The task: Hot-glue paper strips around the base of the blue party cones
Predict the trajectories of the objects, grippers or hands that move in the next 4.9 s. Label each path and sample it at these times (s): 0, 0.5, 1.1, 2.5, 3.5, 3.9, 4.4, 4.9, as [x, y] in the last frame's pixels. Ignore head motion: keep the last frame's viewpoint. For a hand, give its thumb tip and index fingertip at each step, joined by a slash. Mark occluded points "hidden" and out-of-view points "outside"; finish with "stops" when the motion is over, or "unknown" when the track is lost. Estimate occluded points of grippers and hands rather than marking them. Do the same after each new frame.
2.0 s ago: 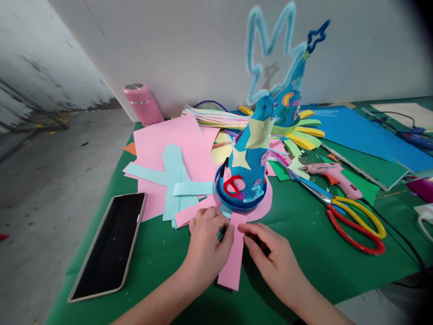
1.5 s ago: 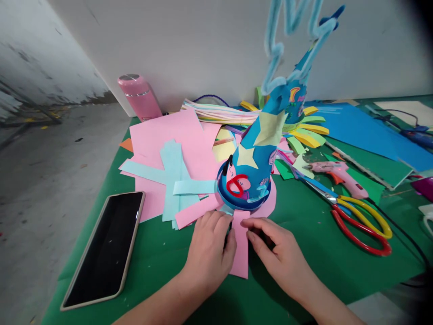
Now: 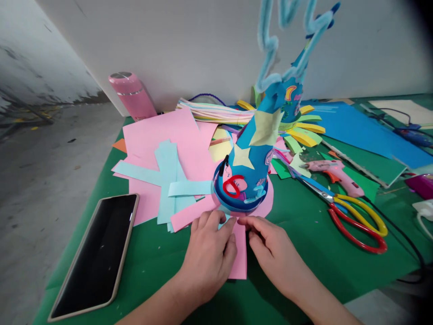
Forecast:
right hand: [253, 234]/[238, 223] [253, 234]/[237, 224] [252, 239]/[236, 221] [251, 239]/[237, 217] [252, 237]/[237, 216] [250, 236]/[236, 213] [254, 232]/[242, 217] [251, 236]/[236, 215]

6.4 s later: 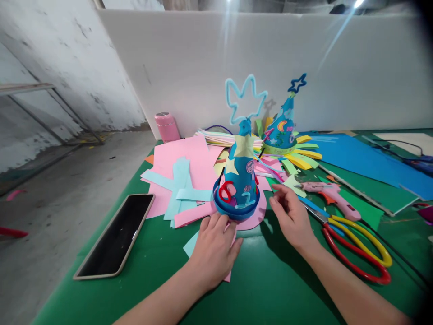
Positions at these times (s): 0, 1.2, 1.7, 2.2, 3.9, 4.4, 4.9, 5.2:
blue party cone with light blue star and pink brim: [240, 174] [243, 175] [266, 158] [254, 179] [248, 183] stops
light blue paper strip: hidden hidden hidden hidden [175, 181] [180, 179] [182, 174] [178, 172]
left hand: [239, 237]/[240, 226] [177, 197]/[181, 193] [168, 195]/[170, 187] [168, 196]/[170, 187] [194, 209]/[199, 206] [185, 196]/[174, 200] [179, 193]/[173, 197] [172, 188]/[169, 195]
right hand: [273, 199]/[272, 187] [242, 195]/[253, 148] [259, 172]/[287, 130] [241, 192]/[270, 157] unknown

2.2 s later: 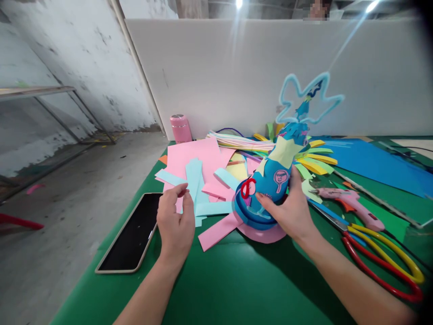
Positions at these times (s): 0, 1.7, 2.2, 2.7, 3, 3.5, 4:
light blue paper strip: hidden [193, 181] [195, 179] [197, 174] [193, 172] [253, 230] [272, 230]
left hand: [188, 195]/[189, 186] [211, 209]/[215, 207] [200, 196]/[188, 200] [193, 193]/[186, 196] [187, 188]/[183, 194] [231, 262]/[237, 279] [271, 240]/[265, 264]

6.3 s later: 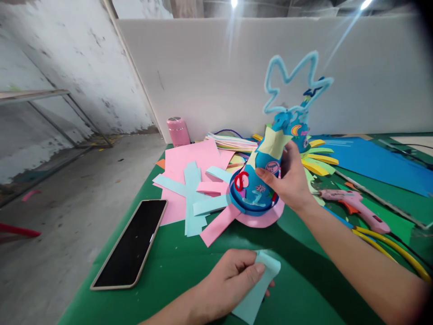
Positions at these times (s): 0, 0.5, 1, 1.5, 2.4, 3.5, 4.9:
blue party cone with light blue star and pink brim: [262, 174] [255, 170] stops
light blue paper strip: [257, 288] [254, 271] [242, 226] [249, 227] [253, 230] [253, 248] [256, 258]
left hand: [271, 264]/[278, 288] [258, 248]/[263, 269] [230, 209]/[235, 218] [246, 231]/[244, 235] [257, 239]/[258, 247] [258, 236]/[265, 253] [268, 243]/[266, 249]
right hand: [257, 172]/[276, 137] [270, 164]/[284, 137] [256, 238]/[252, 215] [266, 228]/[258, 224] [265, 227]/[265, 233] [261, 229]/[261, 234] [258, 233]/[263, 244]

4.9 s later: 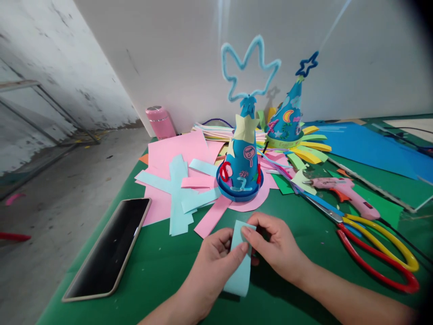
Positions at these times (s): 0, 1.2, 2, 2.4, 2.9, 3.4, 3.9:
light blue paper strip: [240, 259] [251, 223] [247, 225] [247, 224] [248, 223] [253, 219] [251, 227]
left hand: [253, 243]/[252, 248] [235, 231]/[241, 253] [234, 229]/[231, 253] [227, 226]/[229, 253] [227, 226]/[230, 247] [239, 236]/[238, 255] [243, 237]/[229, 254]
right hand: [244, 232]/[249, 242] [269, 205]/[272, 219] [267, 202]/[269, 213] [268, 202]/[269, 214] [269, 203]/[271, 214] [274, 199]/[274, 207] [270, 204]/[271, 212]

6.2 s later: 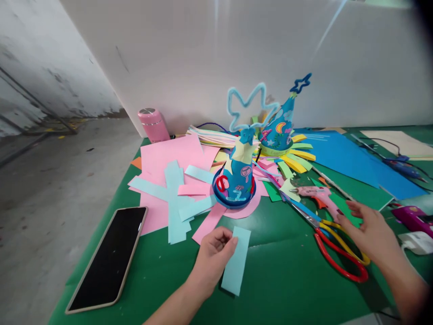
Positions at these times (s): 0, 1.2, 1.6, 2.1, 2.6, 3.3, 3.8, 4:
light blue paper strip: [236, 261] [245, 261] [228, 246] stops
pink hot glue gun: [321, 198] [346, 203] [272, 230] [256, 229] [252, 229] stops
left hand: [240, 238]/[234, 246] [244, 252]/[243, 261] [226, 238]/[227, 244] [223, 240]/[228, 244] stops
right hand: [337, 213]/[346, 205] [333, 234]/[326, 222] [277, 250]/[271, 234] [264, 249]/[261, 231] [261, 250]/[256, 231] stops

